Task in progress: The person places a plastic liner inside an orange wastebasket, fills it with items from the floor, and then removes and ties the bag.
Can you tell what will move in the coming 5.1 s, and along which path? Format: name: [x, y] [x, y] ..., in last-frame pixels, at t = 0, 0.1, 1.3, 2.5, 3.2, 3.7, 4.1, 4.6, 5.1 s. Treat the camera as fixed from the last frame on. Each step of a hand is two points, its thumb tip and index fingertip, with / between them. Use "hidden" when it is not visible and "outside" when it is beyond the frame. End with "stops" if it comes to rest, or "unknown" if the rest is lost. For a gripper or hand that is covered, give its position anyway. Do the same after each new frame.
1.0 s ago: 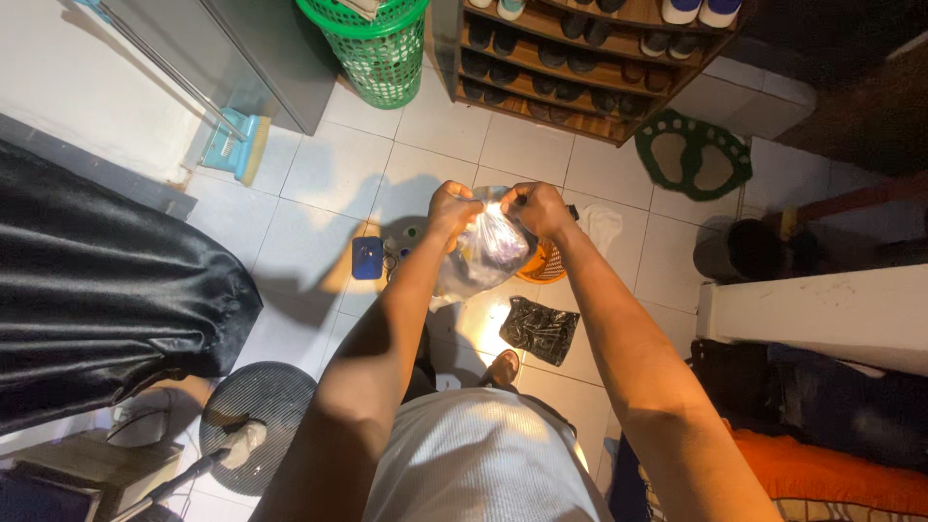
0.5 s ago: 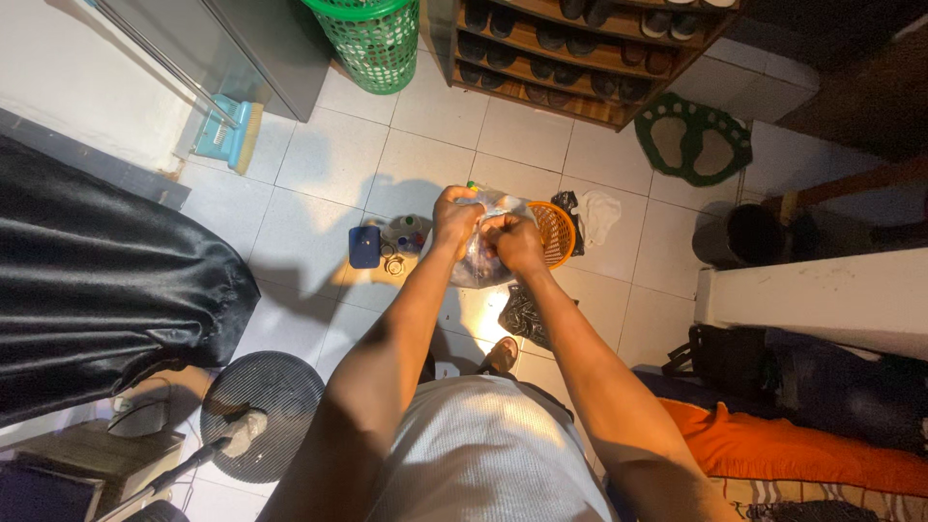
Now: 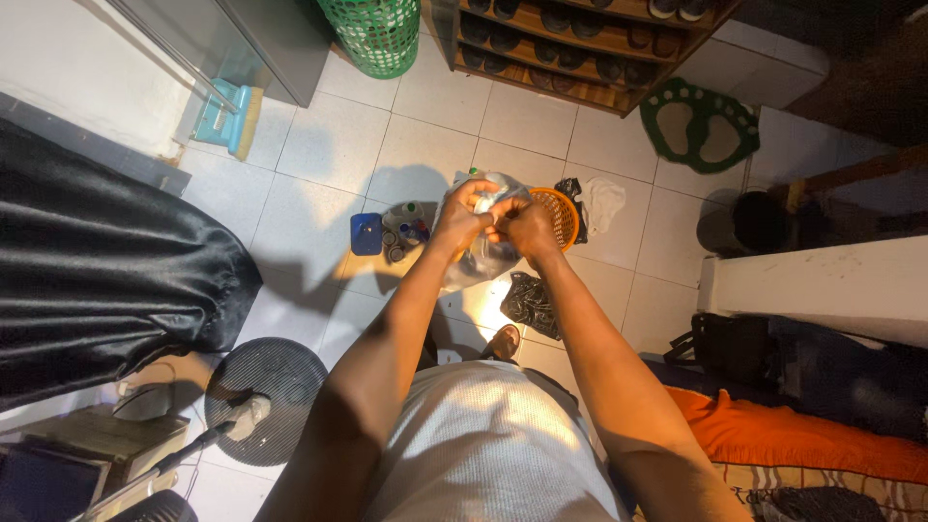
filled clear plastic bag: [483, 241] [479, 242] [469, 252] [477, 237] [422, 119] [404, 121] [421, 155] [422, 155] [418, 149]
left hand: [494, 215]/[495, 190] [493, 219]/[496, 189] [481, 217]/[494, 189] [445, 224]/[442, 213] [409, 156]/[404, 126] [390, 121]/[392, 110] [407, 164]/[412, 158] [412, 167]/[416, 154] [465, 225]/[462, 214]
right hand: [495, 220]/[495, 214] [494, 218]/[499, 210] [498, 207]/[500, 202] [505, 227]/[514, 252] [431, 131]/[432, 127] [454, 220]/[455, 222] [450, 241]/[450, 244] [449, 228]/[448, 225] [501, 239]/[501, 241]

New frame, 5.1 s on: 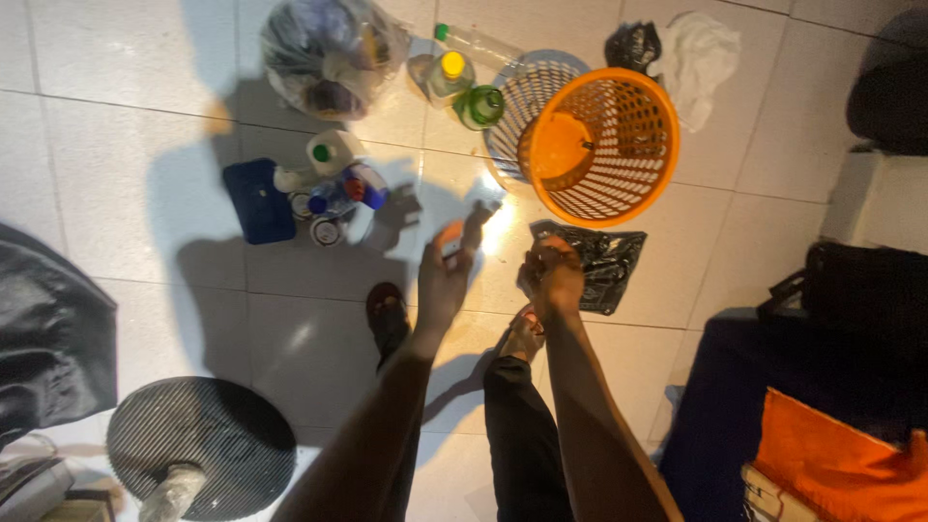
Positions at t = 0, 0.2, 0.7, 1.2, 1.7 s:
orange plastic wastebasket: [600, 146] [600, 146] [651, 180] [656, 152] [636, 155]
left hand: [471, 249]/[460, 222] [495, 310]/[489, 281] [482, 321]/[481, 302] [465, 317]/[461, 298] [423, 226]/[428, 212]
right hand: [541, 244]/[540, 246] [596, 215]/[585, 223] [632, 233]/[625, 229] [640, 207]/[630, 203] [479, 231]/[469, 219]

